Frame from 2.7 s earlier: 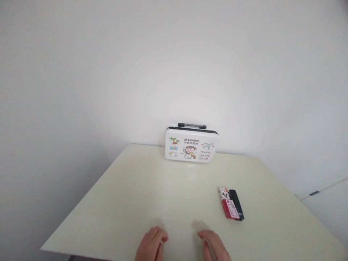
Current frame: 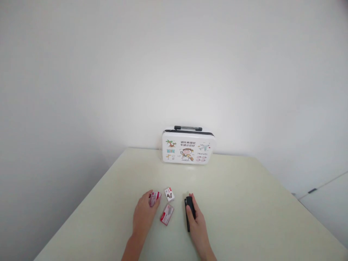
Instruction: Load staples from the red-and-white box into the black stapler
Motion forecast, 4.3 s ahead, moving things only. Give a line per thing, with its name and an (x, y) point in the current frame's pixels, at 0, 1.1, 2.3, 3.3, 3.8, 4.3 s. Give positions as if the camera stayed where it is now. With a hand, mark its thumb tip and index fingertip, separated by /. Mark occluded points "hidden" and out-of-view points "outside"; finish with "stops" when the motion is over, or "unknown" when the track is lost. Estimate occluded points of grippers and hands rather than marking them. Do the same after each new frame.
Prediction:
black stapler: (190, 212) (181, 213) (192, 211) stops
red-and-white staple box: (167, 214) hidden (186, 229) (175, 228) (183, 228) (183, 228)
left hand: (157, 199)/(153, 192) (178, 237)/(182, 218) (173, 239)/(175, 221) (173, 239)/(176, 218) (172, 239)/(171, 222) (182, 234)/(176, 221)
right hand: (189, 208)/(193, 195) (177, 214)/(177, 207) (191, 218)/(193, 224) (172, 210)/(172, 211) (191, 227)/(191, 227) (203, 224)/(206, 224)

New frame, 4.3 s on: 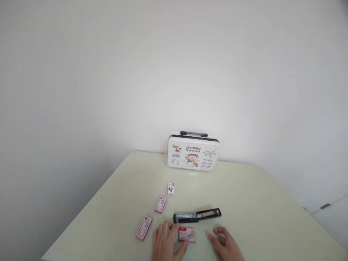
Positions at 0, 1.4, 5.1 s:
black stapler: (196, 216) (186, 218) (144, 215)
red-and-white staple box: (187, 234) (156, 229) (134, 221)
left hand: (186, 241)/(181, 227) (156, 232)/(154, 208) (182, 228)/(181, 210)
right hand: (208, 232)/(210, 233) (190, 224)/(189, 219) (199, 234)/(199, 217)

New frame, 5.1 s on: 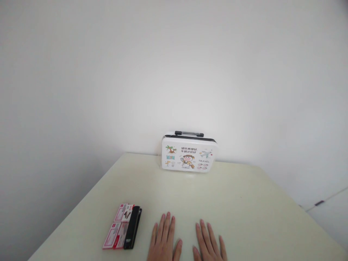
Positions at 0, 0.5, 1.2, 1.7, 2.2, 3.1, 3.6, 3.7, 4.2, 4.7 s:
black stapler: (133, 227) (133, 227) (133, 227) (133, 223) (186, 231) (196, 223) stops
red-and-white staple box: (121, 236) (121, 236) (121, 236) (121, 236) (121, 236) (123, 232) outside (182, 257) (179, 255) (193, 255)
left hand: (177, 240)/(176, 219) (178, 242)/(177, 220) (178, 242)/(177, 219) outside/(179, 251) outside/(181, 240) (145, 236)/(141, 222) outside/(180, 251) outside/(180, 249) outside/(180, 241) outside/(180, 241)
right hand: (196, 245)/(196, 226) (195, 249)/(197, 226) (196, 250)/(198, 226) (126, 232)/(141, 201) (186, 239)/(184, 225) (230, 238)/(220, 232) (181, 254)/outside (189, 249)/outside (189, 253)/(184, 256) (203, 255)/(199, 247)

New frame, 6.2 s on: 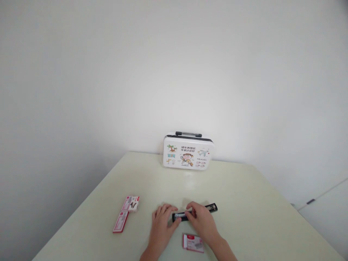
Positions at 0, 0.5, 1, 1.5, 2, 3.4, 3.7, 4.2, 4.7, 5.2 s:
black stapler: (194, 212) (195, 213) (195, 213) (195, 213) (195, 214) (195, 214) (202, 227) (195, 235) (188, 231) (187, 231)
red-and-white staple box: (193, 243) (193, 243) (193, 243) (193, 243) (193, 243) (194, 243) (170, 232) (176, 236) (179, 237) (179, 237)
left hand: (179, 218)/(179, 213) (179, 217)/(181, 217) (179, 217)/(181, 214) (179, 221)/(179, 214) (180, 231)/(180, 226) (196, 252)/(191, 231) (174, 233)/(172, 222) (179, 254)/(177, 227) outside/(183, 229) (124, 222)/(120, 215)
right hand: (188, 213)/(186, 211) (187, 213)/(186, 219) (186, 210)/(186, 216) (185, 212)/(184, 218) (203, 256)/(201, 233) (196, 215)/(198, 214) (198, 223)/(199, 219) (191, 229)/(193, 223) (184, 227)/(187, 222) (185, 227)/(187, 222)

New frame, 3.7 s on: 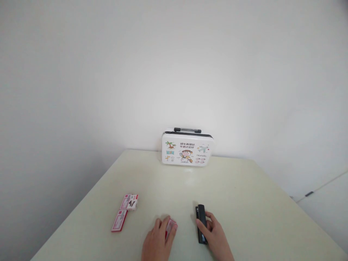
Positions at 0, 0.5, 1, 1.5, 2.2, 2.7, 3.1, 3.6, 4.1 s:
black stapler: (202, 223) (194, 231) (188, 228) stops
red-and-white staple box: (170, 229) (175, 233) (179, 234) (179, 234) hidden hidden hidden hidden hidden
pink-bordered staple box: (126, 202) (126, 202) (126, 202) (126, 202) (126, 202) (124, 208) (164, 231) (179, 232) (178, 234)
pink-bordered staple box: (119, 220) (119, 220) (119, 220) (119, 221) (181, 235) (181, 234) (181, 234) hidden hidden
small white picture box: (133, 202) (133, 202) (133, 202) (133, 202) (133, 202) (133, 202) (133, 202) (135, 202) (179, 212)
left hand: (174, 230)/(172, 219) (179, 251)/(177, 224) (186, 260)/(182, 226) (122, 221)/(118, 213) (185, 254)/(187, 223) (123, 213)/(126, 199) (161, 243)/(164, 219) (141, 202)/(141, 201) (177, 207)/(178, 208)
right hand: (198, 219)/(199, 215) (191, 226)/(193, 220) (184, 224)/(186, 218) (184, 224)/(187, 219) (185, 225)/(187, 218) (185, 224)/(188, 219) (186, 225)/(187, 220) (186, 239)/(194, 218) (182, 247)/(187, 216)

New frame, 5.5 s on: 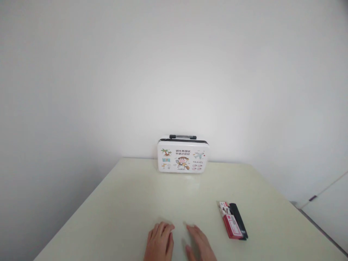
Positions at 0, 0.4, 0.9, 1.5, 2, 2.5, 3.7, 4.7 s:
left hand: (171, 235)/(175, 229) (165, 243)/(168, 225) stops

